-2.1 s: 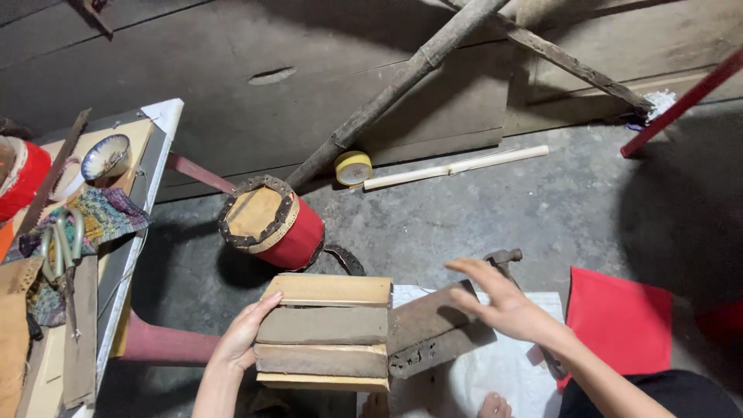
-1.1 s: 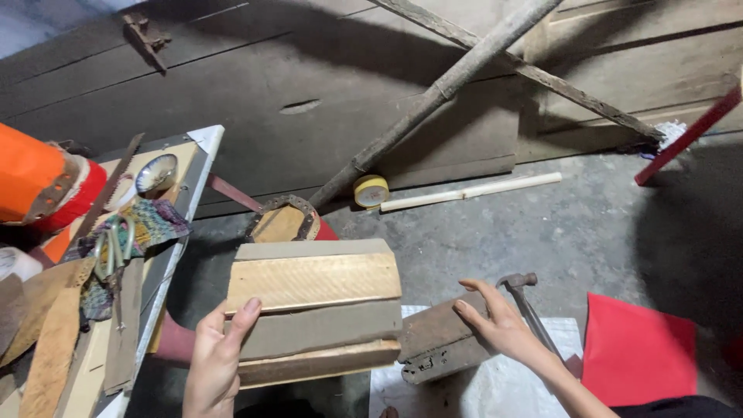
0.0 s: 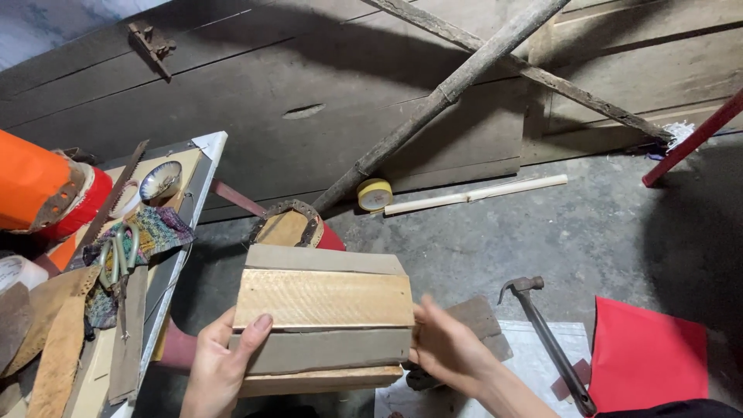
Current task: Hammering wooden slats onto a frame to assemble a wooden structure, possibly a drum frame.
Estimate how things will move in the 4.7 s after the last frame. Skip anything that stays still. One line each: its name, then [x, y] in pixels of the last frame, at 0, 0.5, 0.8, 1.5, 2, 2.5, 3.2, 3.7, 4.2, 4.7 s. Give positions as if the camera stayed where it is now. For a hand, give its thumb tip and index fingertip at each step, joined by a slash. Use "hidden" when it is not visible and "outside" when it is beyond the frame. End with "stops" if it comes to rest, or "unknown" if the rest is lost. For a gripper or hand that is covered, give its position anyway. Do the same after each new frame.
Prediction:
wooden slatted drum frame: [324, 319] [326, 333] [327, 339] [337, 327] [348, 333] [352, 331] [353, 330] [354, 335] [344, 327] [309, 294]
weathered wooden block: [467, 334] [467, 334] [467, 334] [467, 334] [467, 334] [467, 334] [467, 334] [467, 334] [451, 336] [441, 275]
left hand: [265, 316]/[277, 303] [268, 318]/[291, 296] [255, 285]/[285, 282] [295, 283]/[312, 283] [313, 308]/[324, 294] [321, 305]/[334, 292] [329, 308]/[335, 288] [329, 311]/[337, 289] [319, 300]/[326, 278] [273, 265]/[283, 246]
right hand: [419, 305]/[387, 314] [402, 342]/[383, 316] [407, 310]/[382, 304] [397, 300]/[397, 309] [404, 318]/[411, 311] [410, 319]/[413, 331] [410, 316]/[416, 325] [473, 307]/[475, 279] [468, 297]/[463, 309] [468, 244]/[463, 253]

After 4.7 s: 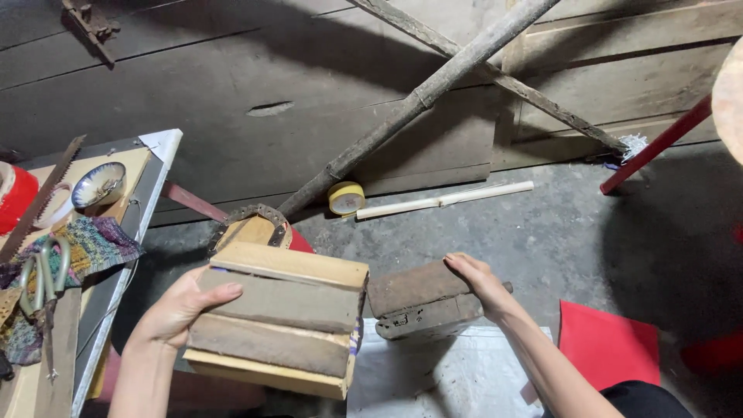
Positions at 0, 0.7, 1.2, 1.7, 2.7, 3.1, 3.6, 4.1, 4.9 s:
wooden slatted drum frame: [279, 319] [339, 288] stops
weathered wooden block: [425, 298] [445, 293] [447, 296] [444, 288] stops
claw hammer: [523, 349] [523, 349] [523, 349] [523, 349] [522, 300] [518, 274] [442, 317] [457, 311] [452, 311]
left hand: [237, 289]/[248, 265] [319, 259]/[315, 243] [327, 265]/[318, 245] [329, 266]/[320, 250] [324, 257]/[308, 234] [324, 261]/[299, 236] [322, 259]/[317, 245] [322, 258]/[321, 246] [324, 257]/[307, 242]
right hand: [448, 259]/[442, 267] [458, 242]/[460, 245] [465, 240]/[456, 243] [524, 309]/[528, 311] [520, 313]/[525, 327] [529, 302]/[540, 293] [472, 348]/[466, 346] [490, 349]/[482, 346] [486, 349]/[482, 325]

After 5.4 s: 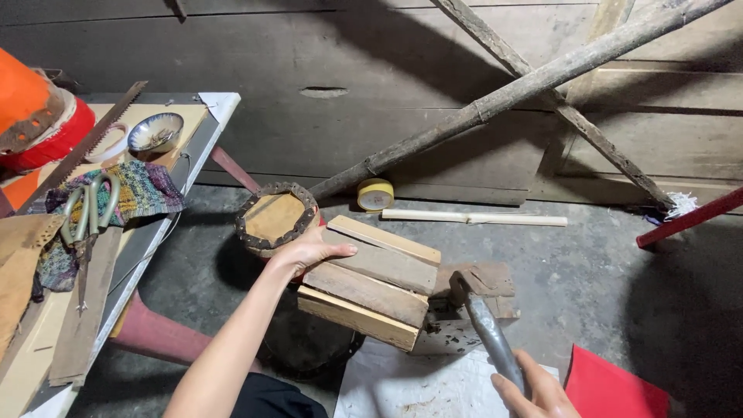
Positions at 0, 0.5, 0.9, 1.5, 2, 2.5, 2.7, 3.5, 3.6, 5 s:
claw hammer: [492, 337] [494, 333] [475, 319] [477, 322] [488, 324] [489, 328] [489, 328] [489, 331] [489, 331] [480, 329]
left hand: [357, 250]/[353, 235] [359, 249]/[350, 239] [357, 250]/[355, 237] [357, 251]/[356, 238] [358, 250]/[352, 240] [358, 248]/[352, 236] [358, 250]/[357, 241] [357, 249]/[349, 234] [357, 250]/[354, 235] [356, 250]/[318, 227]
right hand: [495, 371]/[489, 360] [494, 364]/[494, 345] [476, 349]/[474, 332] [478, 350]/[475, 333] [491, 350]/[486, 336] [490, 354]/[489, 336] [490, 355]/[487, 338] [489, 360]/[486, 343] [488, 360]/[487, 343] [483, 361]/[477, 339]

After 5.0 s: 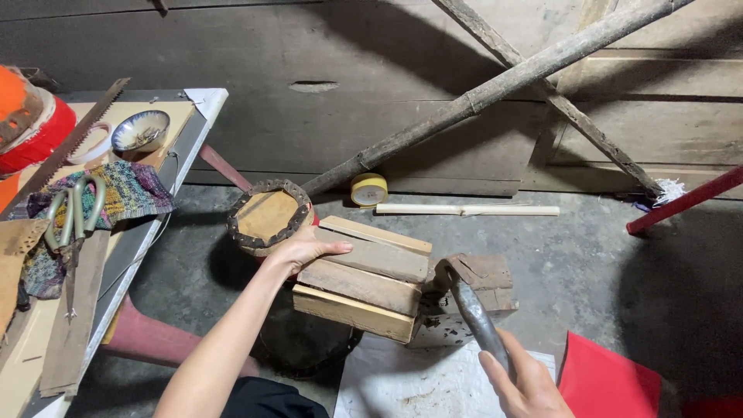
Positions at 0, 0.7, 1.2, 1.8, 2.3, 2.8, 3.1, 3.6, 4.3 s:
wooden slatted drum frame: [361, 279] [359, 279] [359, 276] [362, 278] [361, 278] [365, 278] [365, 280] [362, 294] [327, 293]
weathered wooden block: [466, 300] [466, 300] [466, 300] [466, 300] [466, 300] [466, 300] [466, 300] [456, 314] [448, 317]
claw hammer: [479, 322] [462, 307] [463, 305] [471, 313] [557, 351] [561, 360] [562, 368] [564, 379] [564, 379]
left hand: [353, 247]/[313, 225] [352, 247]/[333, 249] [351, 248]/[346, 243] [353, 248]/[335, 247] [353, 251]/[333, 226] [355, 251]/[324, 221] [355, 252]/[323, 226] [333, 238]/[332, 237] [275, 258]/[289, 264]
right hand: [484, 354]/[477, 332] [465, 333]/[456, 318] [468, 334]/[459, 315] [479, 341]/[474, 318] [548, 346]/[562, 337] [556, 378]/[569, 351] [555, 355]/[573, 344] [447, 305]/[460, 272] [449, 306]/[457, 274]

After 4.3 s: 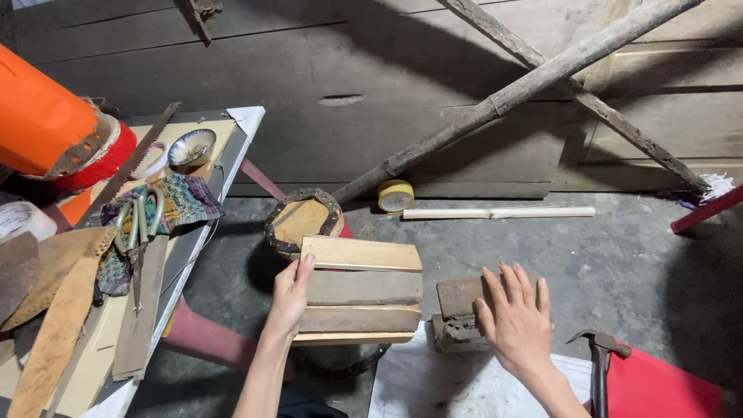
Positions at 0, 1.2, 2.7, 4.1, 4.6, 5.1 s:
wooden slatted drum frame: [359, 290] [344, 301] [336, 326] [335, 308] [331, 314] [337, 315]
weathered wooden block: [478, 313] [476, 311] [481, 310] [495, 295] [496, 299] [508, 302]
left hand: [311, 257]/[323, 263] [286, 284]/[301, 268] [268, 302]/[279, 288] [269, 281]/[287, 277] [261, 286]/[281, 284] [268, 292]/[289, 281]
right hand: [478, 303]/[485, 272] [478, 298]/[485, 267] [468, 338]/[476, 263] [536, 298]/[476, 272] [544, 302]/[482, 272] [438, 351]/[423, 321]

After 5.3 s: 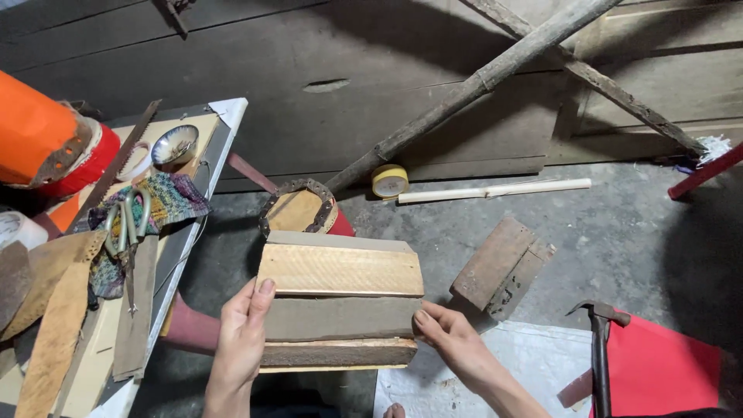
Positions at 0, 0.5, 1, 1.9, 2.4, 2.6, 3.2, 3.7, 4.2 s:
wooden slatted drum frame: [339, 302] [340, 313] [351, 336] [358, 345] [359, 327] [357, 329] [362, 346] [369, 338] [375, 337]
left hand: [270, 282]/[288, 267] [277, 296]/[297, 288] [277, 338]/[299, 310] [303, 318]/[319, 304] [302, 328]/[317, 305] [300, 336]/[315, 311] [272, 368]/[312, 354] [312, 325]/[329, 319] [320, 353]/[331, 344]
right hand: [416, 311]/[392, 306] [418, 334]/[394, 317] [422, 325]/[397, 319] [430, 336]/[397, 342] [432, 337]/[406, 335] [434, 343]/[414, 343] [431, 344]/[409, 324] [430, 364]/[413, 331] [452, 340]/[429, 325]

